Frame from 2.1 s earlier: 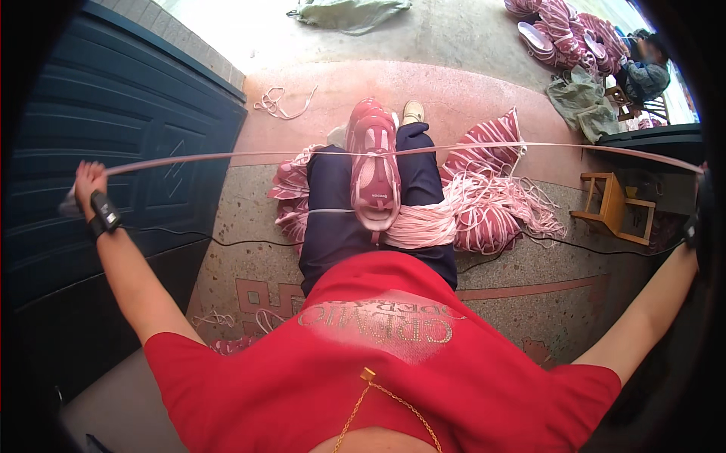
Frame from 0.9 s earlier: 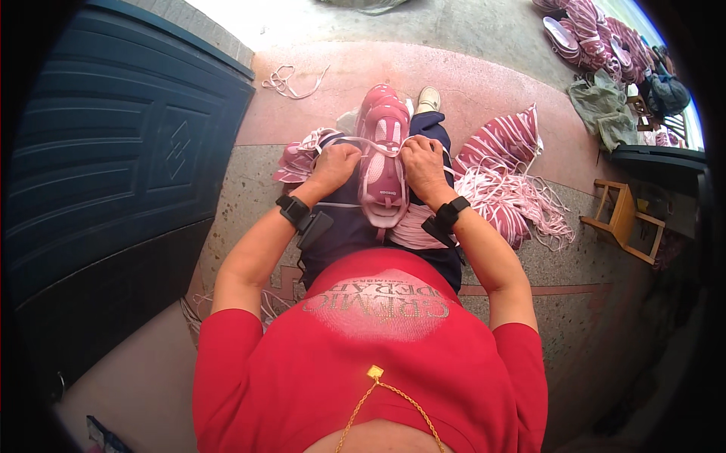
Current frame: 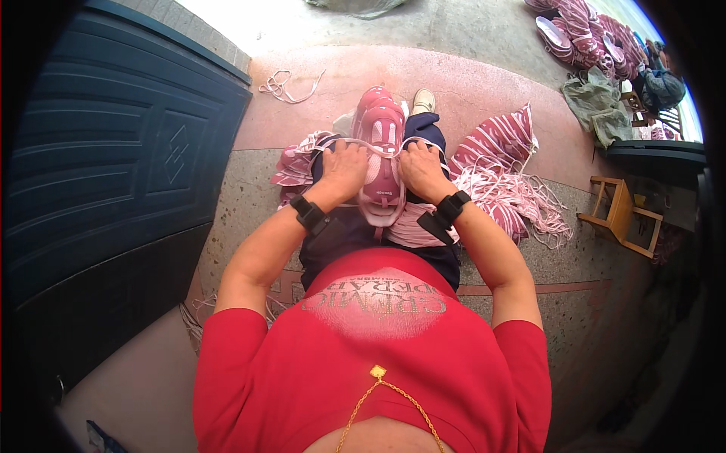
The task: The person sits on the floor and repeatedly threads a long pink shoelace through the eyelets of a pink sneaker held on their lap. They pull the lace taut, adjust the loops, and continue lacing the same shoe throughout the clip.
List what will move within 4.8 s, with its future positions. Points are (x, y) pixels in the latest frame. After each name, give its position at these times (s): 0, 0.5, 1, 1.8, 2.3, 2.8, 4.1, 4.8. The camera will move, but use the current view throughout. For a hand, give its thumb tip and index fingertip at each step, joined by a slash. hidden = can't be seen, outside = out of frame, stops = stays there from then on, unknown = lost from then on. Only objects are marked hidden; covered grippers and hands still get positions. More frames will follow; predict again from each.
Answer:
long pink shoelace: (383, 151) (383, 155) (393, 147) (407, 157) (379, 147) (369, 147) (408, 157) (386, 158)
left hand: (367, 167)/(362, 155) (364, 163)/(366, 156) (388, 146)/(385, 141) (404, 149)/(401, 142) (368, 163)/(361, 158) (363, 153)/(363, 152) (405, 150)/(408, 142) (208, 102)/(202, 112)

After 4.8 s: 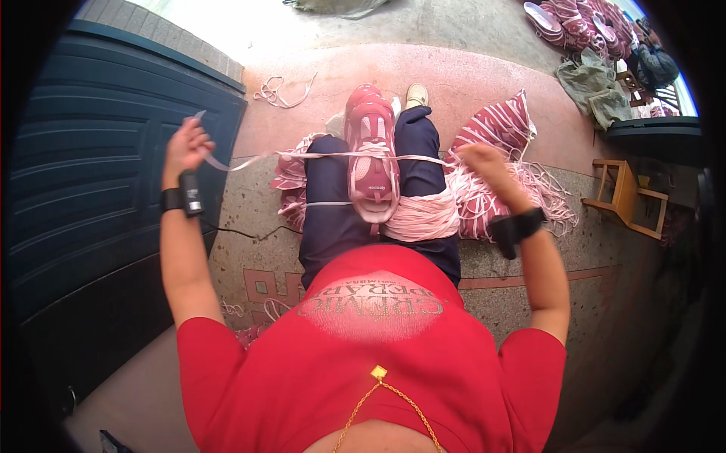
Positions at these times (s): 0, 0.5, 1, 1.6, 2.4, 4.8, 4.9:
long pink shoelace: (372, 154) (370, 152) (370, 151) (371, 151) (369, 152) (386, 151) (391, 152)
left hand: (196, 117)/(191, 127) (346, 163)/(352, 161) (347, 155)/(342, 159) (354, 169)/(349, 156) (348, 165)/(352, 155) (371, 141)/(366, 140) (382, 149)/(374, 149)
right hand: (460, 153)/(456, 153) (398, 156)/(396, 153) (394, 155)/(396, 152) (387, 166)/(398, 160) (390, 158)/(386, 154) unknown

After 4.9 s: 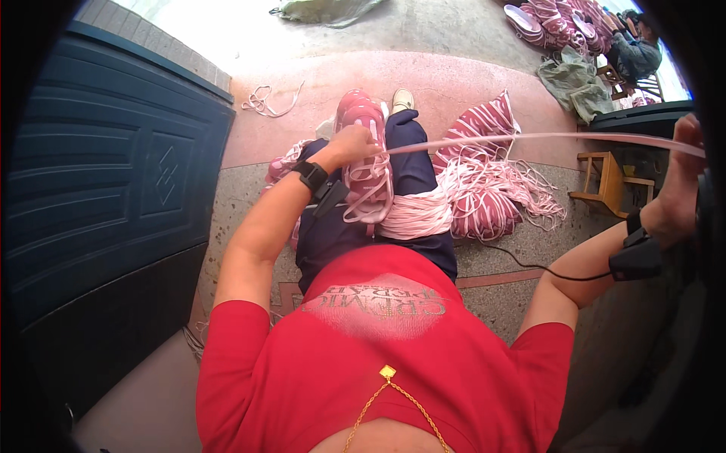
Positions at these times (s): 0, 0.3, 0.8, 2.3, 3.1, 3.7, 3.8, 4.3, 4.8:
long pink shoelace: (383, 153) (378, 165) (372, 161) (380, 150) (365, 157) stops
left hand: (375, 150)/(367, 150) (381, 158)/(371, 154) (366, 134)/(363, 131) (315, 87)/(323, 90) (312, 143)/(317, 152) (337, 168)/(336, 169) (338, 167)/(336, 166) (345, 165)/(340, 166) (341, 174)/(338, 165)

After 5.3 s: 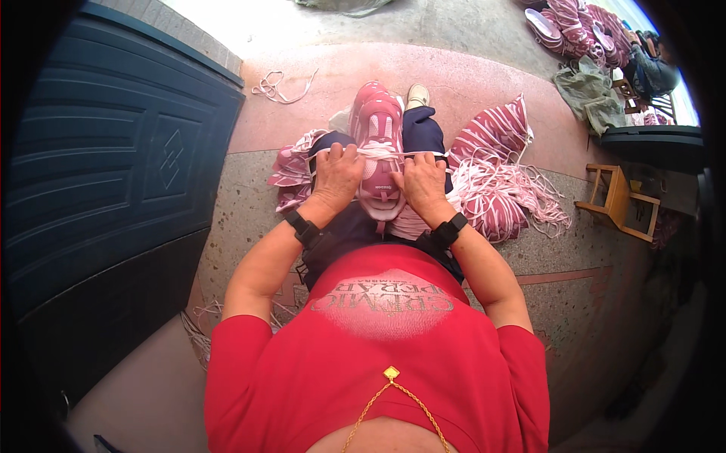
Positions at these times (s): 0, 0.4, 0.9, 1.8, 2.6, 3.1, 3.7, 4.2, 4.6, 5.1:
long pink shoelace: (379, 152) (382, 150) (389, 152) (395, 153) (392, 152) (384, 150) (389, 153) (384, 154) stops
left hand: (357, 167)/(361, 160) (361, 164)/(361, 161) (383, 153)/(381, 149) (375, 166)/(369, 164) (380, 165)/(373, 164) (383, 169)/(382, 159) (383, 175)/(385, 170) (373, 187)/(383, 178) stops
right hand: (399, 172)/(409, 169) (404, 167)/(405, 164) (404, 168)/(401, 163) (414, 146)/(417, 144) (397, 170)/(398, 150) (390, 168)/(388, 149) (410, 142)/(404, 146) (397, 161)/(398, 161) (393, 168)/(393, 164) (394, 166)/(393, 165)

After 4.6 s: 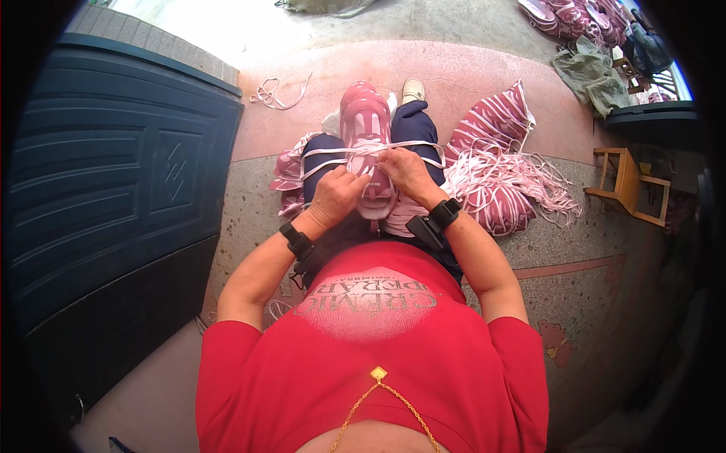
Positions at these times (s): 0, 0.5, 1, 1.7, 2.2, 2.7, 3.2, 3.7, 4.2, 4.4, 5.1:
left hand: (360, 186)/(368, 176) (359, 189)/(369, 178) (356, 161)/(359, 144) (287, 167)/(286, 163) (143, 202)/(144, 200) (250, 129)/(251, 122) (361, 156)/(360, 149) (384, 160)/(382, 156) (357, 161)/(352, 158) (359, 166)/(352, 162) (344, 144)/(337, 150)
right hand: (381, 165)/(381, 161) (383, 163)/(382, 162) (377, 160)/(377, 153) (399, 141)/(401, 139) (392, 162)/(391, 155) (385, 164)/(383, 156) (388, 159)/(390, 147) (386, 153)/(382, 146) (381, 155)/(377, 152) (382, 158)/(380, 154) (379, 173)/(385, 169)

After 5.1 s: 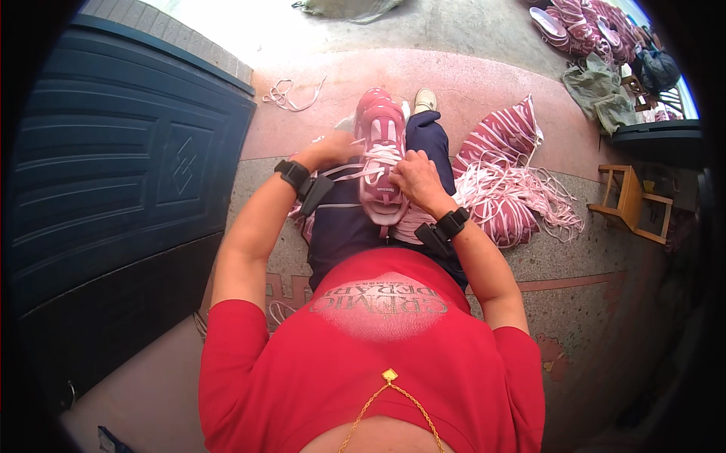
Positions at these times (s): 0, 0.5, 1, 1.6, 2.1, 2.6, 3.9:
left hand: (359, 149)/(352, 155) (353, 136)/(348, 150) (260, 117)/(262, 121) (340, 150)/(342, 150) (380, 170)/(375, 168) (371, 159)/(366, 156) (323, 156)/(325, 158)
right hand: (392, 180)/(399, 176) (551, 215)/(549, 205) (598, 233)/(593, 237) (506, 188)/(504, 178) (423, 167)/(422, 175) (410, 174)/(417, 183) (416, 178)/(415, 179)

